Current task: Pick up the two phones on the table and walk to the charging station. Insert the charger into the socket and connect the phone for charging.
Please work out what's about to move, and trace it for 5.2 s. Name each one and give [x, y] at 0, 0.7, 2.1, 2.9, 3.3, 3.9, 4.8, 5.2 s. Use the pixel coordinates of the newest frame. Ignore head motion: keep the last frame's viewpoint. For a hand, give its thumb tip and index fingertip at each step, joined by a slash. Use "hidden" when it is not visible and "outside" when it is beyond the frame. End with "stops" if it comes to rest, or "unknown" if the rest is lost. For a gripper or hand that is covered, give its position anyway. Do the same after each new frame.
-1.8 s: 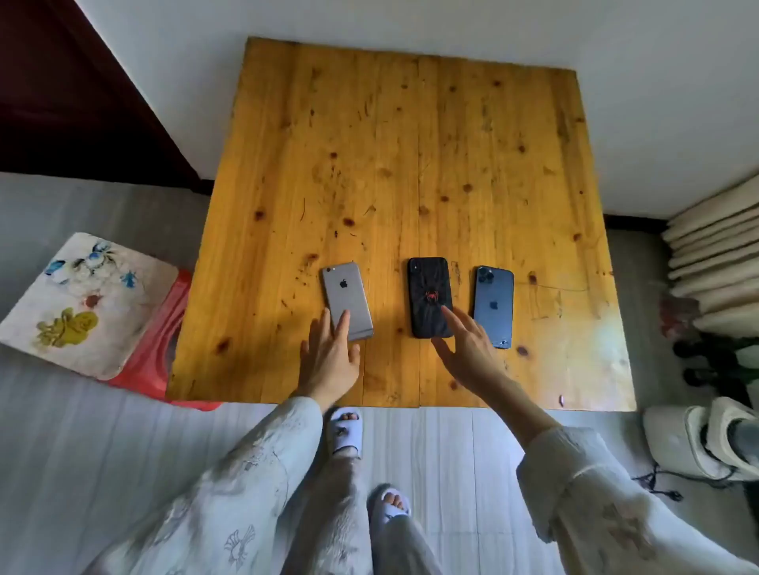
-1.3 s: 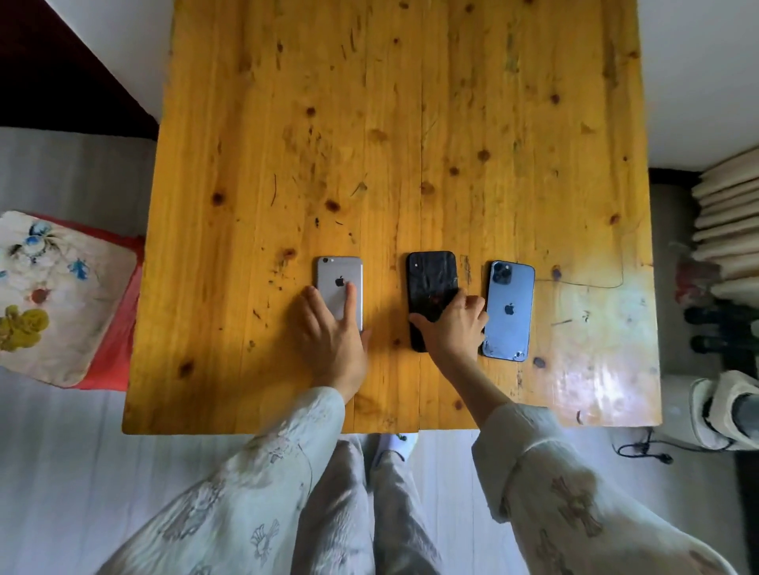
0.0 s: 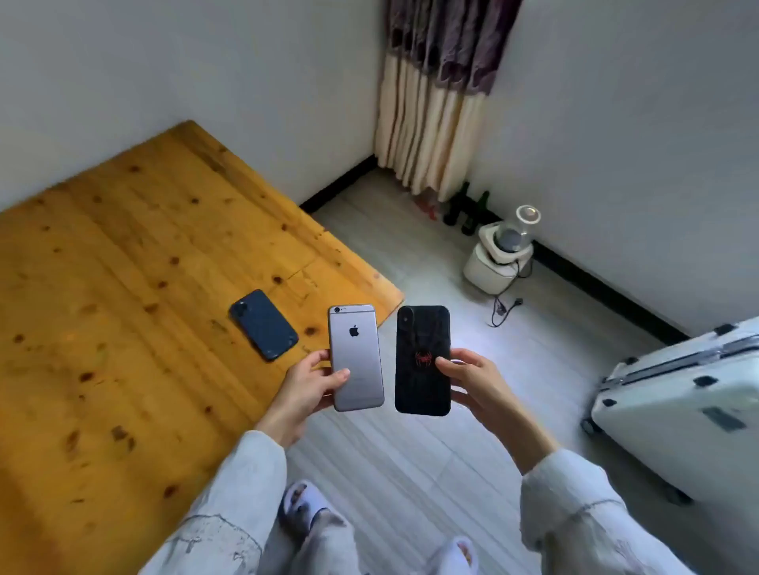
silver iPhone: [356, 357] outside hidden hidden hidden hidden hidden hidden
black phone with spider case: [422, 359] outside hidden hidden hidden hidden hidden hidden
left hand: [348, 371]/[343, 355] outside unknown
right hand: [437, 362]/[431, 359] outside unknown

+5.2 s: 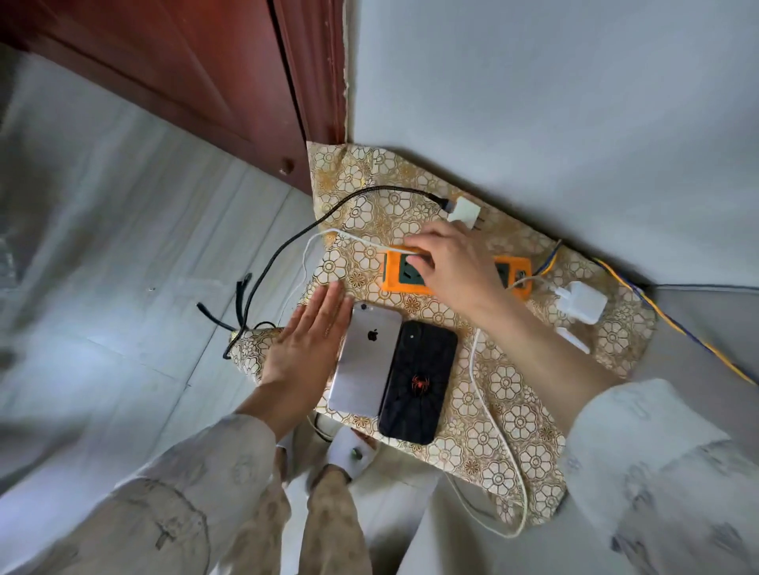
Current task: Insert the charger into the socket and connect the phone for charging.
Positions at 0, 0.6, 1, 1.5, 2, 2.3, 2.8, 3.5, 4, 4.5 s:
small white charger: [464, 212] [456, 212] [408, 227] [434, 251] [432, 268] [428, 268] stops
black multi-head charging cable: [267, 267] [267, 267] [268, 237] [308, 267] [311, 276] [303, 287] [297, 293] [300, 288] [291, 292] [314, 278]
left hand: [314, 341]/[344, 284] [316, 351]/[340, 285] [318, 354]/[340, 287] [315, 354]/[341, 287] [315, 350]/[343, 287] [312, 351]/[343, 288] [318, 348]/[343, 289] [324, 357]/[332, 286] [331, 353]/[329, 288] [301, 320]/[302, 266]
right hand: [409, 254]/[406, 234] [440, 226]/[451, 190] [394, 228]/[396, 211] [433, 259]/[424, 224] [433, 284]/[427, 249] [429, 281]/[423, 241] [423, 284]/[419, 247] [417, 287]/[423, 243] [414, 277]/[419, 251] [421, 310]/[441, 280]

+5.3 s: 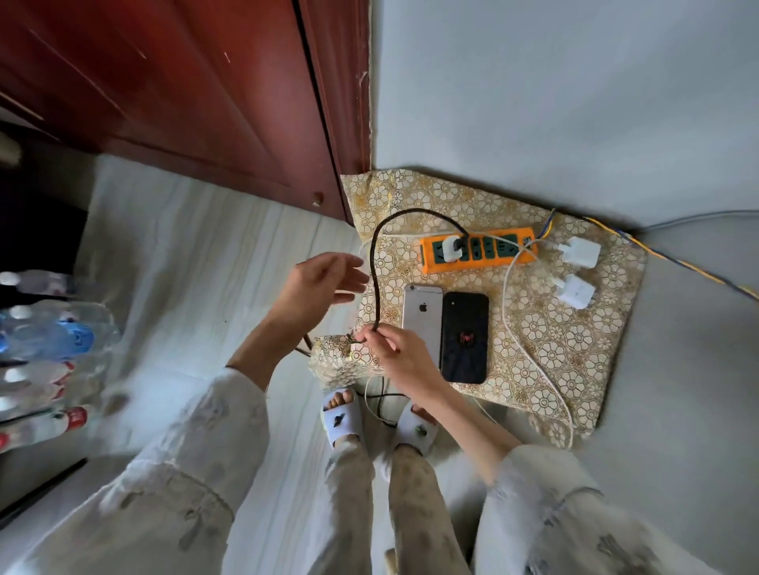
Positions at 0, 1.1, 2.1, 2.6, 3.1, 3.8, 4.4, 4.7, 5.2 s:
black multi-head charging cable: [376, 296] [490, 268] hidden hidden hidden hidden hidden hidden [587, 233]
right hand: [369, 329]/[356, 337] [463, 555]/[397, 533] unknown

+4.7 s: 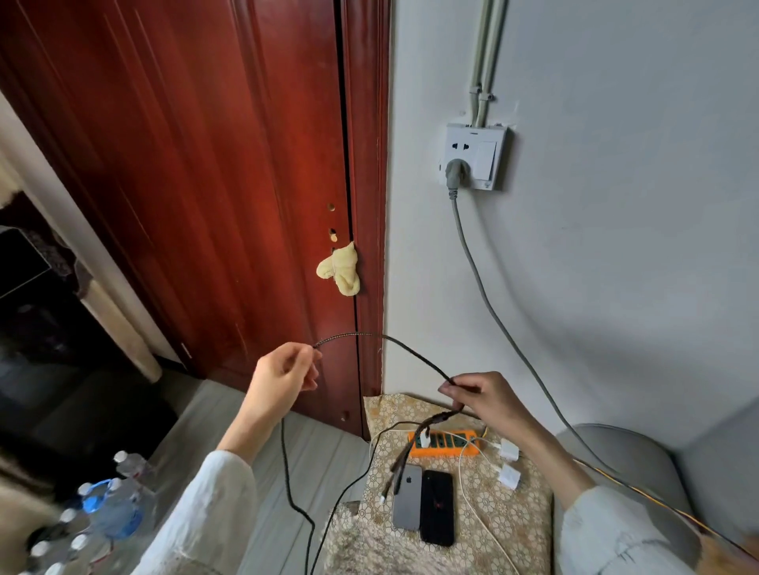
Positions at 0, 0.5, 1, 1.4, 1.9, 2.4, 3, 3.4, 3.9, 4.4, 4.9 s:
silver iPhone: [407, 497] [407, 497] [407, 497] [407, 497] [407, 497] [407, 497] [407, 497] [407, 497] [408, 491] [399, 489] [391, 479]
black multi-head charging cable: [379, 336] [398, 376] [408, 382] [435, 425] [409, 416] [413, 458] [446, 533] outside [442, 557] [439, 550] [425, 534]
left hand: [309, 347]/[321, 359] [378, 365]/[379, 388] [389, 384]/[391, 408] [376, 426]/[385, 426] [379, 354]/[385, 357] [393, 384]/[400, 382] [399, 497]/[400, 508] [395, 519]/[389, 513] [411, 498]/[384, 499] [396, 497]/[399, 495] [389, 485]/[393, 482]
right hand: [440, 389]/[436, 392] [417, 389]/[414, 392] [432, 385]/[433, 383] [442, 351]/[433, 348] [404, 414]/[391, 423] [414, 408]/[408, 408] [427, 466]/[418, 459] [438, 531]/[435, 532] [435, 516]/[433, 524] [433, 521]/[427, 521] [415, 496]/[409, 492]

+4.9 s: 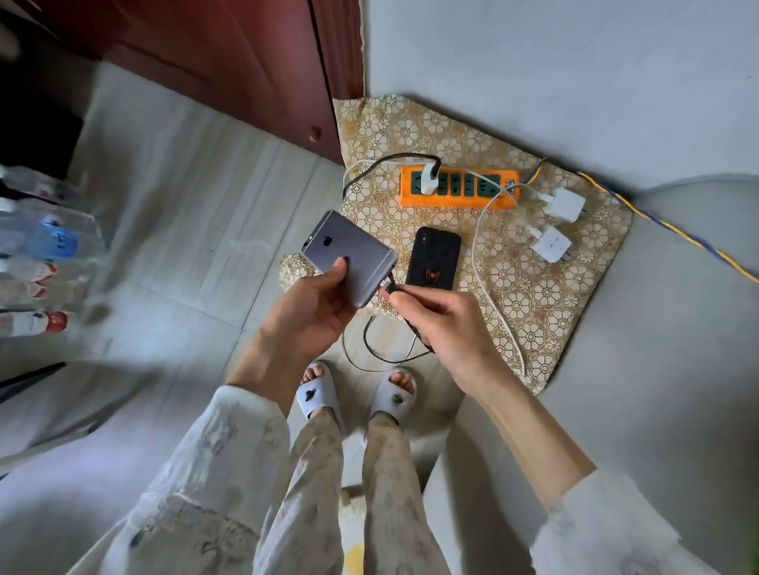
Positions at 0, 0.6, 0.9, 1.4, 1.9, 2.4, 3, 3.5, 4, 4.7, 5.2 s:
silver iPhone: [349, 257] [335, 276] [337, 280] [326, 263] [354, 269] [355, 264] [321, 307] [353, 237] [372, 247] stops
black multi-head charging cable: [401, 353] [399, 346] [401, 349] [402, 347] [393, 365] [324, 346] [297, 396] [354, 341] [368, 345] stops
large white charger: [551, 244] [551, 244] [551, 244] [551, 244] [551, 244] [551, 244] [551, 244] [551, 244] [551, 244] [549, 237] [474, 166]
white charging cable: [356, 164] [356, 164] [356, 164] [356, 164] [356, 164] [356, 164] [356, 164] [356, 164] [356, 164] [356, 164] [395, 137]
left hand: [349, 262]/[356, 260] [337, 280]/[343, 281] [338, 285]/[344, 284] [328, 274]/[334, 271] [351, 281]/[350, 276] [349, 269]/[336, 258] [313, 309]/[312, 300] [348, 242]/[337, 233] [359, 250]/[348, 239] [383, 274]/[364, 219] [383, 274]/[364, 219]
right hand: [392, 293]/[381, 284] [370, 308]/[355, 298] [373, 315]/[361, 297] [377, 314]/[378, 343] [387, 320]/[383, 338] [417, 288]/[418, 255] [411, 288]/[416, 257] [412, 289]/[416, 255] [439, 259]/[438, 245] [553, 237]/[561, 207] [471, 183]/[475, 152]

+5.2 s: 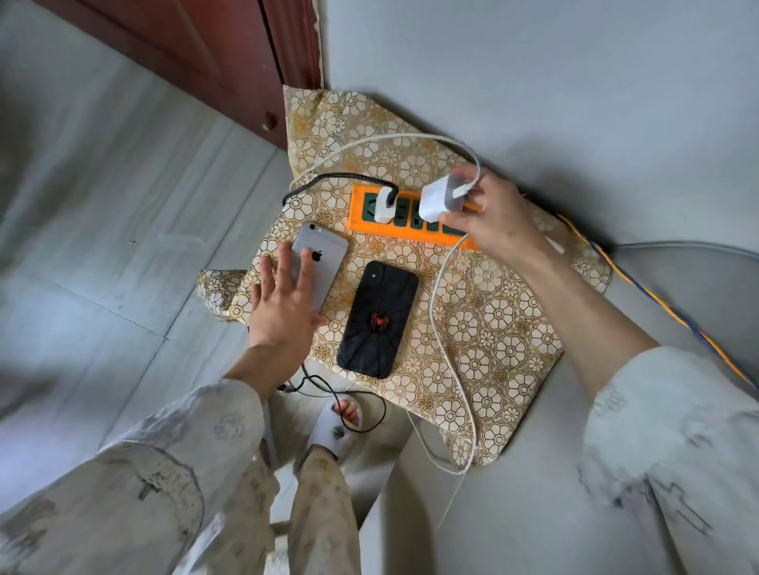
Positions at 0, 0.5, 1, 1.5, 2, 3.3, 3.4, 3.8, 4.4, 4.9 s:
large white charger: [441, 199] [431, 207] [424, 210] stops
white charging cable: [356, 142] [345, 161] [337, 181] [340, 180] [343, 189] [139, 122] [185, 93] [97, 162] [304, 354] [353, 450]
left hand: [319, 313]/[302, 244] [317, 312]/[300, 244] [322, 313]/[301, 243] [297, 286]/[288, 244] [287, 204]/[295, 204] unknown
right hand: [436, 219]/[444, 179] [430, 228]/[432, 179] [423, 222]/[423, 180] [390, 183]/[390, 156] [363, 138]/[365, 179] unknown

